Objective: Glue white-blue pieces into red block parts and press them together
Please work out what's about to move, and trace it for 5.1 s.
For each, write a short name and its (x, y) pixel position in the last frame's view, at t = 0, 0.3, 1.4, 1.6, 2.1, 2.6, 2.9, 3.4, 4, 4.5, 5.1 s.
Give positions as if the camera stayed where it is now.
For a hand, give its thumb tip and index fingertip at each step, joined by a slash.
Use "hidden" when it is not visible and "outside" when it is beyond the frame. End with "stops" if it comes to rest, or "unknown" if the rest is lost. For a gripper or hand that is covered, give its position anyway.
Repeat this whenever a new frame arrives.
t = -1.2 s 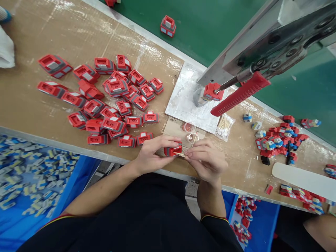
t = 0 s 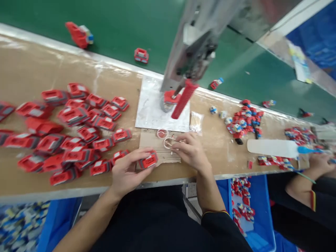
red block with grey stripes: (148, 161) (151, 159) (158, 166) (160, 167) (160, 166) (163, 169) (165, 181) (162, 177) (111, 154) (45, 179) (65, 162)
white-blue piece: (213, 110) (213, 110) (176, 184) (185, 185) (185, 181) (164, 180) (170, 197) (164, 190) (102, 167) (59, 192) (88, 169)
red block with grey stripes: (141, 55) (141, 55) (141, 55) (141, 55) (141, 55) (141, 55) (141, 55) (141, 55) (197, 76) (180, 176) (131, 147)
left hand: (155, 162)/(152, 155) (155, 161)/(152, 154) (161, 177)/(161, 158) (162, 177)/(163, 158) (160, 179)/(163, 158) (168, 185)/(168, 160) (170, 199)/(176, 182) (164, 194)/(167, 176) (84, 166)/(105, 145) (44, 204)/(51, 158) (102, 171)/(66, 151)
right hand: (172, 150)/(171, 148) (229, 117)/(228, 115) (175, 186)/(177, 184) (185, 190)/(186, 171) (185, 187)/(186, 176) (169, 181)/(162, 188) (173, 206)/(168, 176) (164, 202)/(162, 183) (197, 70)/(197, 64) (179, 184)/(170, 181) (196, 134)/(195, 132)

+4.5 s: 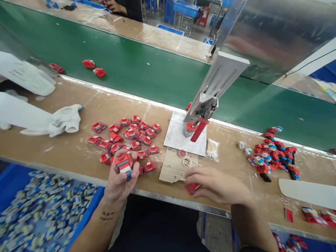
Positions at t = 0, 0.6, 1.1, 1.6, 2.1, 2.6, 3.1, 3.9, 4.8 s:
red block with grey stripes: (123, 162) (131, 157) (172, 127) (173, 130) (188, 123) (191, 124) stops
white-blue piece: (127, 172) (140, 162) hidden hidden hidden hidden hidden hidden hidden
red block with white-blue piece: (191, 127) (191, 127) (191, 127) (191, 125) (231, 114) (255, 127) stops
red block with grey stripes: (193, 187) (157, 159) stops
red press lever: (199, 130) (199, 130) (261, 55) (245, 55) (245, 55) (245, 55) (208, 140) (205, 126) (199, 128)
left hand: (125, 172)/(124, 154) (146, 166)/(133, 150) (177, 138)/(176, 125) (176, 138)/(174, 128) (187, 130)/(188, 121) (189, 131)/(193, 122) (191, 131)/(194, 124) (193, 131)/(193, 127) (129, 103)/(127, 100)
right hand: (192, 193)/(185, 189) (204, 151)/(204, 150) (329, 116)/(297, 75) (191, 132)/(194, 128) (227, 107)/(230, 106) (272, 68)/(263, 57) (250, 177)/(205, 155) (196, 156)/(189, 154) (224, 190)/(217, 188)

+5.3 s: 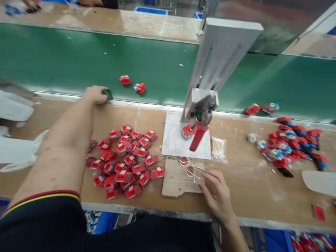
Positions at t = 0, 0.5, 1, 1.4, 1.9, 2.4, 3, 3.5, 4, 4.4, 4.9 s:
cotton swabs: (193, 174) (191, 174) (191, 172) (190, 170) (195, 172) (181, 190) (187, 186) (193, 172) (178, 186) (195, 178) (193, 183)
red block with grey stripes: (75, 124) (125, 151) (166, 185) (149, 195) (155, 199) (160, 197) (160, 194) (162, 189) stops
right hand: (201, 181)/(199, 174) (196, 176)/(193, 178) (187, 172)/(188, 174) (188, 170)/(188, 175) (197, 177)/(200, 180) (183, 191)/(188, 193) (195, 186)/(201, 188) (193, 173)/(194, 178) (180, 189)/(185, 193) (195, 177)/(200, 183) (194, 181)/(199, 188)

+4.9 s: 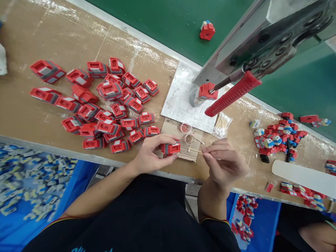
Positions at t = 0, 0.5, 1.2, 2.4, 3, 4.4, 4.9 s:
cotton swabs: (196, 151) (184, 152) (185, 152) (194, 144) (190, 141) stops
white-blue piece: (259, 132) (259, 132) (259, 132) (259, 132) (259, 132) (178, 197) (178, 202)
red block with grey stripes: (171, 148) (171, 148) (171, 149) (176, 151) (187, 152) (185, 233) (186, 242)
left hand: (176, 154)/(177, 146) (176, 154)/(177, 147) (177, 154)/(178, 148) (176, 156)/(174, 148) (173, 148)/(169, 137) (178, 205)/(183, 184) (178, 216)/(184, 191)
right hand: (200, 149)/(205, 156) (190, 153)/(194, 161) (190, 152)/(194, 160) (193, 145)/(196, 147) (257, 133)/(259, 126) (189, 205)/(185, 164) (189, 209)/(181, 173)

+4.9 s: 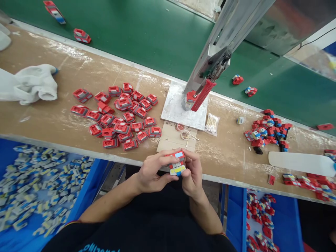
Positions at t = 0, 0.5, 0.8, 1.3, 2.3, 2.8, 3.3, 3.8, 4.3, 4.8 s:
white-blue piece: (177, 170) (141, 128) (113, 135) (129, 131) hidden hidden hidden hidden hidden hidden
red block with grey stripes: (176, 158) (148, 123) (122, 128) (126, 122) (188, 88) (189, 93) (189, 97) stops
red block with grey stripes: (82, 36) (82, 36) (82, 36) (82, 36) (82, 36) (82, 36) (82, 36) (135, 44) (144, 76) (173, 133)
red press lever: (203, 95) (203, 95) (235, 86) outside outside (248, 67) (203, 94) stops
left hand: (179, 181)/(181, 161) (137, 128)/(145, 119) (107, 132)/(120, 125) (128, 137)/(120, 121) (188, 100)/(185, 91) unknown
right hand: (185, 172)/(179, 152) (202, 120)/(201, 114) (256, 109)/(229, 75) (194, 102)/(200, 96) (256, 47)/(254, 41) unknown

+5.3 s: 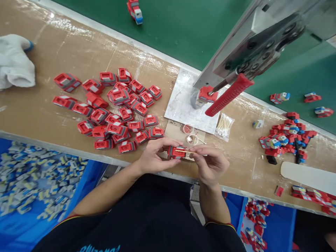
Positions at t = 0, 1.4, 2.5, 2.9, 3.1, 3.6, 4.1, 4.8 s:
cotton swabs: (185, 151) (187, 152) (186, 150) (200, 140) (192, 142) (184, 151) stops
red block with grey stripes: (177, 152) (172, 147) (171, 147) (172, 145) (173, 145) (171, 144) stops
left hand: (180, 161)/(180, 148) (181, 157)/(178, 146) stops
right hand: (193, 153)/(193, 155) (195, 153)/(196, 154) (193, 150)/(190, 154) (204, 142)/(201, 145) (196, 141)/(192, 145) (191, 151)/(188, 155) (191, 151)/(188, 154) (192, 149)/(190, 153)

